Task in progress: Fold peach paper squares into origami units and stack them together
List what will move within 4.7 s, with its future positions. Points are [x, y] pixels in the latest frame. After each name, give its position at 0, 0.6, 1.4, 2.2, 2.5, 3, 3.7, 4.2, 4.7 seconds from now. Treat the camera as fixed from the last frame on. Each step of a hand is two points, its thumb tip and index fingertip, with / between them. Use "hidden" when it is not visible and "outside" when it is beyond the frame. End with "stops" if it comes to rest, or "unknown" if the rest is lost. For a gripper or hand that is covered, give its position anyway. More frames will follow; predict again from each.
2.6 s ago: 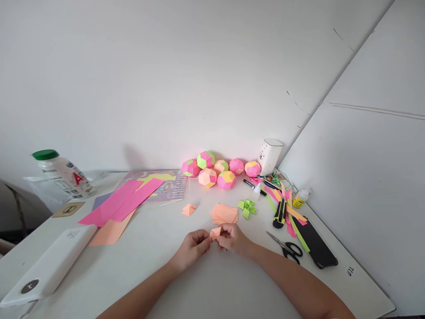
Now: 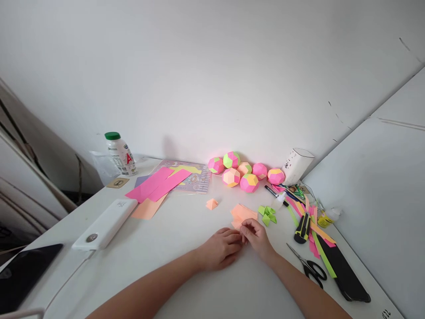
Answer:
folded peach origami unit: [239, 226] [212, 206] stops
peach paper square: [244, 214] [244, 214] [244, 214] [240, 217] [243, 219] [243, 225] [238, 231] stops
left hand: [237, 260]/[246, 254] [237, 262]/[249, 247] [237, 261]/[248, 249] [237, 261]/[247, 249] [237, 261]/[247, 249] [236, 228]/[242, 231] [235, 225]/[237, 233] [236, 229]/[237, 240] [239, 233]/[240, 238]
right hand: [241, 226]/[243, 229] [215, 209]/[213, 212] [245, 226]/[243, 217] [247, 221]/[244, 225] [250, 220]/[246, 223] [246, 222]/[244, 228] [244, 242]/[240, 222] [241, 233]/[239, 241] [240, 230]/[240, 232]

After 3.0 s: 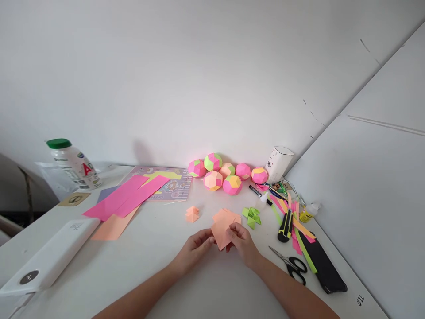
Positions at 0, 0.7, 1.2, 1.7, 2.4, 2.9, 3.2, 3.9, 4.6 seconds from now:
peach paper square: [222, 233] [216, 240] [219, 237] [217, 240] [217, 237] [216, 235] [216, 235] stops
left hand: [216, 237]/[223, 238] [215, 233]/[218, 241] [217, 237]/[218, 248] [219, 242]/[221, 246] [217, 239]/[217, 247] stops
right hand: [228, 228]/[226, 233] [226, 249]/[221, 228] [222, 241]/[220, 250] [221, 237]/[222, 239] [220, 235]/[221, 241] [219, 235]/[220, 242] [220, 236]/[220, 242] [223, 231]/[223, 243] [224, 230]/[223, 244]

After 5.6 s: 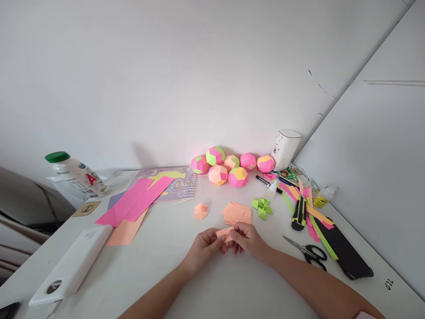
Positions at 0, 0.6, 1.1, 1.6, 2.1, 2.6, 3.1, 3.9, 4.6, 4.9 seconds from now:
left hand: [226, 235]/[225, 243] [227, 236]/[227, 242] [228, 236]/[227, 242] [228, 240]/[225, 253] [228, 239]/[223, 254] [231, 239]/[230, 258] [229, 237]/[229, 258] [230, 241]/[228, 255] [228, 243]/[225, 256] [229, 247]/[226, 256]
right hand: [230, 231]/[234, 239] [230, 231]/[234, 239] [231, 231]/[233, 240] [231, 232]/[234, 240] [230, 232]/[234, 240] [231, 234]/[234, 241] [229, 235]/[232, 242] [229, 235]/[235, 243] [229, 246]/[228, 246] [231, 249]/[230, 251]

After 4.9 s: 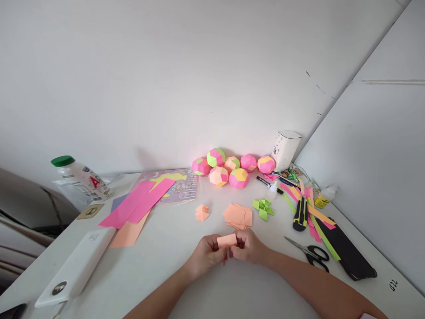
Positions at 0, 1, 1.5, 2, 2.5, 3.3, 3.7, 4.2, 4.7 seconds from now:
left hand: [230, 248]/[228, 257] [227, 243]/[224, 250] [217, 226]/[220, 229] [221, 231]/[225, 234] [221, 233]/[224, 232] [222, 234]/[223, 232] [224, 237]/[225, 231] [223, 232]/[226, 234] [222, 230]/[222, 238]
right hand: [233, 250]/[232, 252] [231, 239]/[232, 243] [229, 237]/[231, 243] [230, 237]/[227, 242] [229, 237]/[227, 241] [228, 238]/[227, 242] [228, 239]/[226, 239] [228, 248]/[227, 227] [228, 248]/[228, 247]

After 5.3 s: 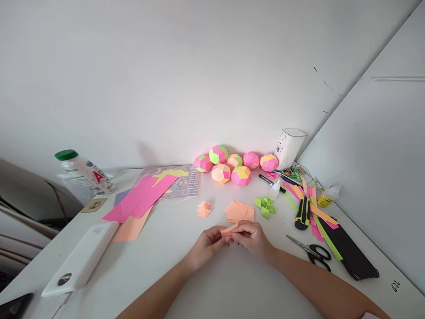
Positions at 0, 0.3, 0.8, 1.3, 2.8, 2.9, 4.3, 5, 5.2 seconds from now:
left hand: [231, 237]/[235, 235] [233, 236]/[229, 244] [234, 236]/[229, 242] [233, 236]/[229, 241] [231, 233]/[231, 238] [232, 235]/[231, 241] [232, 241]/[229, 245] [231, 234]/[216, 233] [230, 235]/[216, 233]
right hand: [232, 234]/[231, 239] [233, 234]/[235, 240] [233, 235]/[235, 240] [233, 235]/[234, 239] [232, 233]/[234, 240] [232, 233]/[234, 240] [231, 238]/[235, 243] [234, 235]/[237, 239] [237, 234]/[243, 237]

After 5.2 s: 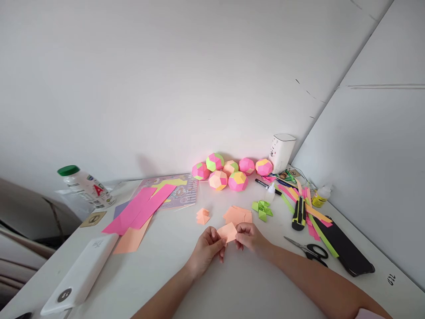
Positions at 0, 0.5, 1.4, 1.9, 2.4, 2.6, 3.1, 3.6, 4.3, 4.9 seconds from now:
peach paper square: [227, 232] [228, 231] [233, 244] [231, 246] [229, 242] stops
left hand: [228, 238]/[214, 238] [225, 235]/[223, 230] [229, 241]/[225, 245] [228, 239]/[227, 240] [225, 241]/[232, 234] [225, 241]/[232, 231] [224, 240]/[229, 232] [226, 239]/[229, 234] [227, 239]/[231, 241] [228, 242]/[232, 245]
right hand: [236, 238]/[241, 240] [236, 237]/[232, 226] [234, 239]/[241, 243] [232, 240]/[234, 244] [231, 240]/[234, 243] [232, 238]/[234, 242] [231, 239]/[234, 243] [231, 238]/[234, 243] [231, 237]/[231, 235] [230, 239]/[231, 241]

